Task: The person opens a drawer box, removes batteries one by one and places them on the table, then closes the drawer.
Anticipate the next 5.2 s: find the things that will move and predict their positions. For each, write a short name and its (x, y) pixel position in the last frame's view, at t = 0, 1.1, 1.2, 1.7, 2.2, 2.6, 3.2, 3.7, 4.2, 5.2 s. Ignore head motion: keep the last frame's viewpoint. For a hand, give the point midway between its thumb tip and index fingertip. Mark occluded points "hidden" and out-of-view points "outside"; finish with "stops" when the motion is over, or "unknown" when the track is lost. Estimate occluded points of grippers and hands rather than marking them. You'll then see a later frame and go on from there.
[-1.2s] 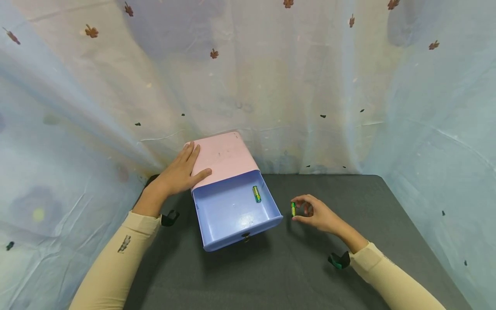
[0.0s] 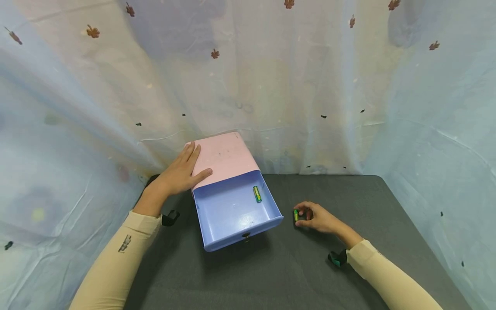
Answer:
right hand: (293, 218) (292, 220) (292, 220) (293, 219) (293, 219) (294, 214) (287, 200) (279, 193) (269, 190) (256, 194)

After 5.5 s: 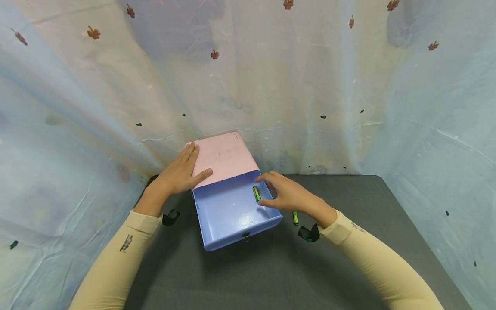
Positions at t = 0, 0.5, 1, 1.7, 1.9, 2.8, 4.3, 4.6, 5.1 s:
green and yellow battery: (257, 195) (257, 195) (257, 194) (257, 194) (256, 193) (259, 187) (286, 186) (292, 191) (299, 201)
right hand: (254, 194) (252, 195) (251, 196) (251, 197) (251, 196) (253, 190) (281, 190) (288, 194) (295, 204)

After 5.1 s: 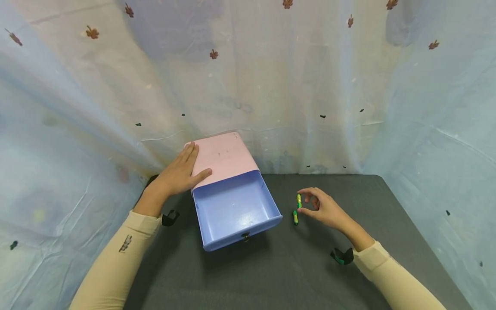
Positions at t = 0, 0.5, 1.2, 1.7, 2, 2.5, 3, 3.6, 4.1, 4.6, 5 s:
green and yellow battery: (299, 201) (302, 208) (301, 216) stops
right hand: (295, 204) (299, 210) (298, 217) (296, 218) (295, 219) (295, 219) (296, 219) (298, 217) (293, 222) (289, 227) (285, 235)

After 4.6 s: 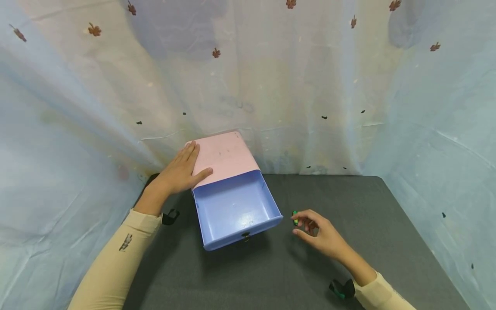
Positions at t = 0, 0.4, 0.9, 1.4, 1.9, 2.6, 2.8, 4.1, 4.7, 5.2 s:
blue plastic drawer: (236, 210) (236, 210) (236, 210) (236, 210) (236, 210) (236, 210) (236, 210) (236, 210) (235, 205) (233, 200)
right hand: (290, 227) (286, 235) (277, 244) (266, 248) (256, 248) (250, 249) (250, 249) (245, 244) (243, 234) (238, 224)

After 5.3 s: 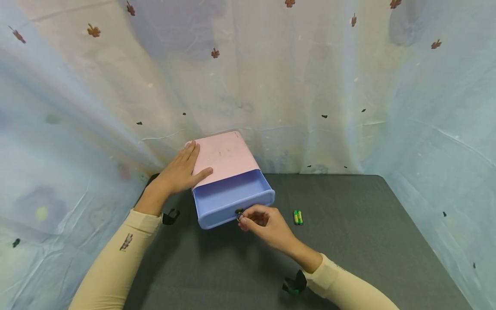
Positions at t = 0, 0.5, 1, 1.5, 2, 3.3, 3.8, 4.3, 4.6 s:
blue plastic drawer: (233, 199) (232, 197) (230, 193) (229, 190) (228, 188) stops
right hand: (238, 223) (234, 216) (232, 209) (230, 203) (228, 199) (226, 193) (227, 193) (231, 197) (234, 200)

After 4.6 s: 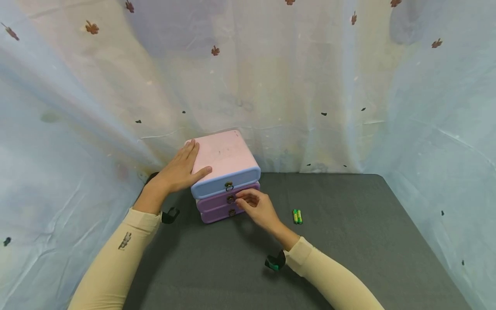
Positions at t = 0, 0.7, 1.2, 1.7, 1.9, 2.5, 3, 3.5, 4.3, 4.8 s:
right hand: (233, 199) (234, 204) (231, 204) (229, 206) (229, 206) (227, 205) (227, 206) (228, 207) (230, 214) (231, 218)

